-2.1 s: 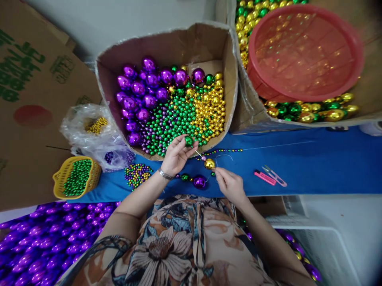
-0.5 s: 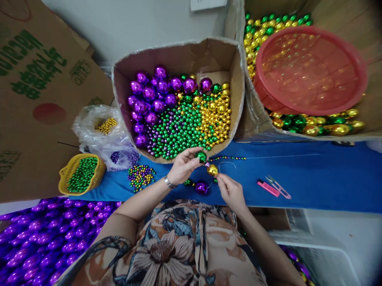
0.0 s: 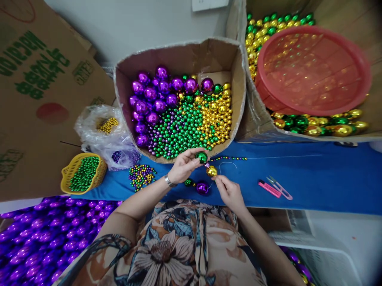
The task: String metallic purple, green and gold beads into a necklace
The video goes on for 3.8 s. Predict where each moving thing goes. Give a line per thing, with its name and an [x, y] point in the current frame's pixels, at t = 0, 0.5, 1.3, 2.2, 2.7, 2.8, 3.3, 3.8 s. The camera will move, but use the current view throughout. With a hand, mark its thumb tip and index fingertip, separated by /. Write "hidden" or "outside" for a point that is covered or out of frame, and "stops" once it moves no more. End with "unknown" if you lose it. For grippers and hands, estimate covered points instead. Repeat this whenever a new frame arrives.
long beading needle: [208, 165] [211, 163] [209, 156] [213, 149] [209, 154] [209, 154] [214, 166] [225, 158]
medium green bead: [202, 158] [208, 155] [212, 160] [219, 158] [214, 159] [213, 161] [214, 169] hidden
medium gold bead: [212, 172] [215, 168] [219, 174] [227, 173] [222, 175] [223, 176] [220, 177] [227, 177]
small gold bead: hidden hidden hidden [210, 139] [207, 145] [208, 147] hidden hidden
left hand: [200, 160]/[205, 150] [206, 158]/[210, 148] [205, 141]/[215, 145] [208, 138]/[210, 136] [205, 143]/[209, 141] [205, 145]/[209, 142] [214, 162]/[211, 162] [226, 143]/[220, 144]
right hand: [218, 180]/[212, 180] [219, 177]/[216, 174] [220, 181]/[219, 167] [228, 180]/[227, 167] [225, 182]/[224, 168] [225, 182]/[224, 168] [223, 185]/[222, 168] [228, 168]/[221, 161]

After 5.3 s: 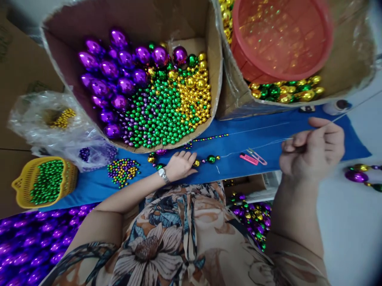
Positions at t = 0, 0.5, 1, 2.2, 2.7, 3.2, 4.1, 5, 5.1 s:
purple, green and gold bead necklace strand: [170, 161] [168, 160] [158, 159] [169, 174] stops
long beading needle: [334, 120] [360, 114] hidden [197, 137] [201, 140] [192, 142] [193, 146] [188, 137] [188, 137]
medium green bead: [211, 160] hidden hidden [198, 167] stops
medium gold bead: [196, 163] hidden hidden [185, 169] stops
small gold bead: [218, 157] hidden hidden [206, 162] stops
large purple bead: hidden hidden hidden [159, 117] [162, 123] [164, 123] [179, 134] [197, 145] [198, 145]
left hand: [198, 170]/[197, 155] [214, 164]/[210, 160] [203, 162]/[198, 155] [153, 114]/[157, 112] [153, 116]/[162, 117] [155, 117]/[165, 119] [179, 136]/[179, 125] [174, 126]/[175, 125] [174, 126]/[175, 122]
right hand: [324, 127]/[316, 123] [350, 116]/[342, 118] [306, 116]/[295, 115] [207, 150]/[201, 146] [211, 153]/[205, 148] [206, 157]/[201, 153] [203, 155]/[197, 152] [206, 154]/[203, 153] [207, 154]/[203, 154]

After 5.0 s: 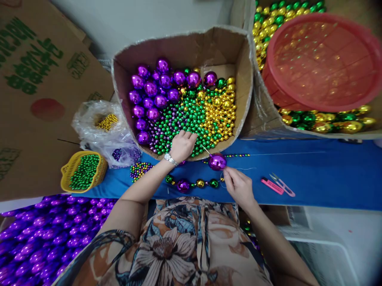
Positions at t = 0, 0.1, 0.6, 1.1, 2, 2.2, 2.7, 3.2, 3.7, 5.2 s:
purple, green and gold bead necklace strand: [183, 186] [183, 186] [183, 186] [183, 186] [183, 186] [183, 186] [190, 180] [188, 184] [186, 188] [183, 188]
long beading needle: [208, 153] [208, 152] [207, 152] [218, 154] [234, 162] [245, 152] outside [362, 152] outside [228, 153]
large purple bead: [217, 162] [218, 162] [216, 162] [226, 159] [230, 169] [218, 171] stops
small green bead: hidden hidden [198, 142] [214, 149] hidden hidden hidden [231, 172] [235, 173] hidden
left hand: [195, 140]/[197, 139] [197, 140]/[198, 137] [198, 142]/[201, 140] [213, 151]/[214, 145] [235, 162]/[239, 161] [237, 165]/[242, 156] [244, 181]/[245, 178] [231, 180]/[223, 171] [234, 177]/[227, 168] [223, 146]/[221, 131]
right hand: [225, 172]/[221, 171] [226, 173]/[222, 171] [224, 173]/[221, 171] [237, 169]/[232, 164] [235, 170]/[229, 165] [246, 169]/[238, 165] [358, 170]/[334, 163] [330, 165]/[315, 158] [360, 170]/[341, 162] [239, 172]/[234, 165]

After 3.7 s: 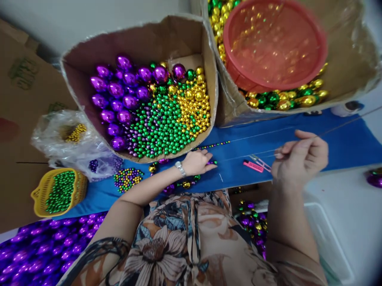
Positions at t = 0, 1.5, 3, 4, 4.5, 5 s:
long beading needle: [337, 127] [207, 144] [206, 154] [207, 146] [200, 151] [190, 152]
medium gold bead: hidden [192, 132] [192, 145] [216, 155] [210, 158] [201, 159]
left hand: [216, 166]/[210, 159] [198, 139]/[194, 124] [195, 150]/[196, 139] [150, 122]/[150, 119] [148, 149]/[150, 145] [165, 137]/[169, 134]
right hand: [310, 140]/[297, 136] [219, 161]/[213, 155] [218, 163]/[213, 159] [222, 163]/[220, 160] [216, 165]/[213, 161] [208, 165]/[205, 163]

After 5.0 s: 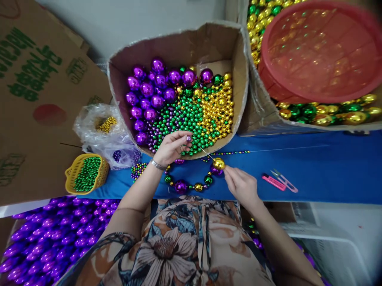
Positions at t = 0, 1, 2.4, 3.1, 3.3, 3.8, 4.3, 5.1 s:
long beading needle: [208, 155] [217, 148] [224, 145] [221, 151] [220, 150] [221, 152] [224, 165] [222, 179]
medium gold bead: [218, 164] [229, 159] [234, 158] [231, 162] [231, 161] [230, 162] [233, 174] [229, 189]
small light purple bead: [189, 139] [222, 152] [227, 150] [224, 153] [224, 153] [223, 153] [226, 167] [224, 181]
medium green bead: hidden hidden [225, 129] [220, 140] [220, 143] [220, 149] [216, 168] [222, 197]
left hand: [188, 137]/[191, 134] [209, 131]/[213, 131] [214, 127]/[216, 132] [214, 135]/[212, 133] [217, 140]/[213, 132] [217, 145]/[216, 139] [221, 164]/[216, 156] [224, 184]/[221, 172]
right hand: [226, 172]/[223, 169] [235, 169]/[230, 166] [239, 168]/[234, 165] [237, 171]/[233, 169] [238, 172]/[234, 170] [235, 171]/[233, 166] [239, 181]/[235, 176] [233, 195]/[232, 181]

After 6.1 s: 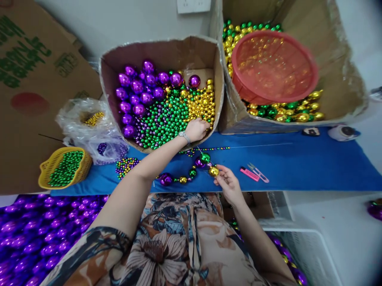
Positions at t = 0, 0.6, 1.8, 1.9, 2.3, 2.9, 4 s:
purple, green and gold bead necklace strand: [166, 180] [166, 180] [166, 180] [166, 180] [166, 180] [184, 189] [173, 182]
long beading needle: [201, 153] [202, 145] [225, 154] [223, 153] [233, 141] [333, 142] [242, 134]
medium green bead: [193, 173] [193, 173] [193, 173] [193, 173] [193, 173] [190, 191] [187, 182]
medium gold bead: [183, 180] [183, 180] [183, 180] [183, 180] [183, 180] [176, 188] [174, 184]
large purple bead: [200, 163] [200, 163] [200, 163] [200, 163] [200, 163] [206, 186] [198, 171]
small green bead: [212, 168] [212, 168] [212, 168] [212, 168] [212, 168] [212, 177] [202, 164]
medium green bead: [205, 159] [205, 152] [221, 168] [221, 168] [221, 168] [221, 162] [221, 164]
small gold bead: hidden [195, 134] hidden hidden hidden [228, 160] [225, 169]
left hand: [206, 132]/[208, 132] [195, 133]/[198, 134] [227, 145]/[224, 144] [224, 144]/[222, 142] [223, 147]/[226, 139] [225, 170]/[224, 164] [135, 138]/[137, 128]
right hand: [217, 176]/[217, 167] [218, 171]/[219, 162] [226, 165]/[221, 160] [226, 164]/[222, 158] [232, 160]/[226, 158] [317, 145]/[304, 147] [231, 156]/[226, 153]

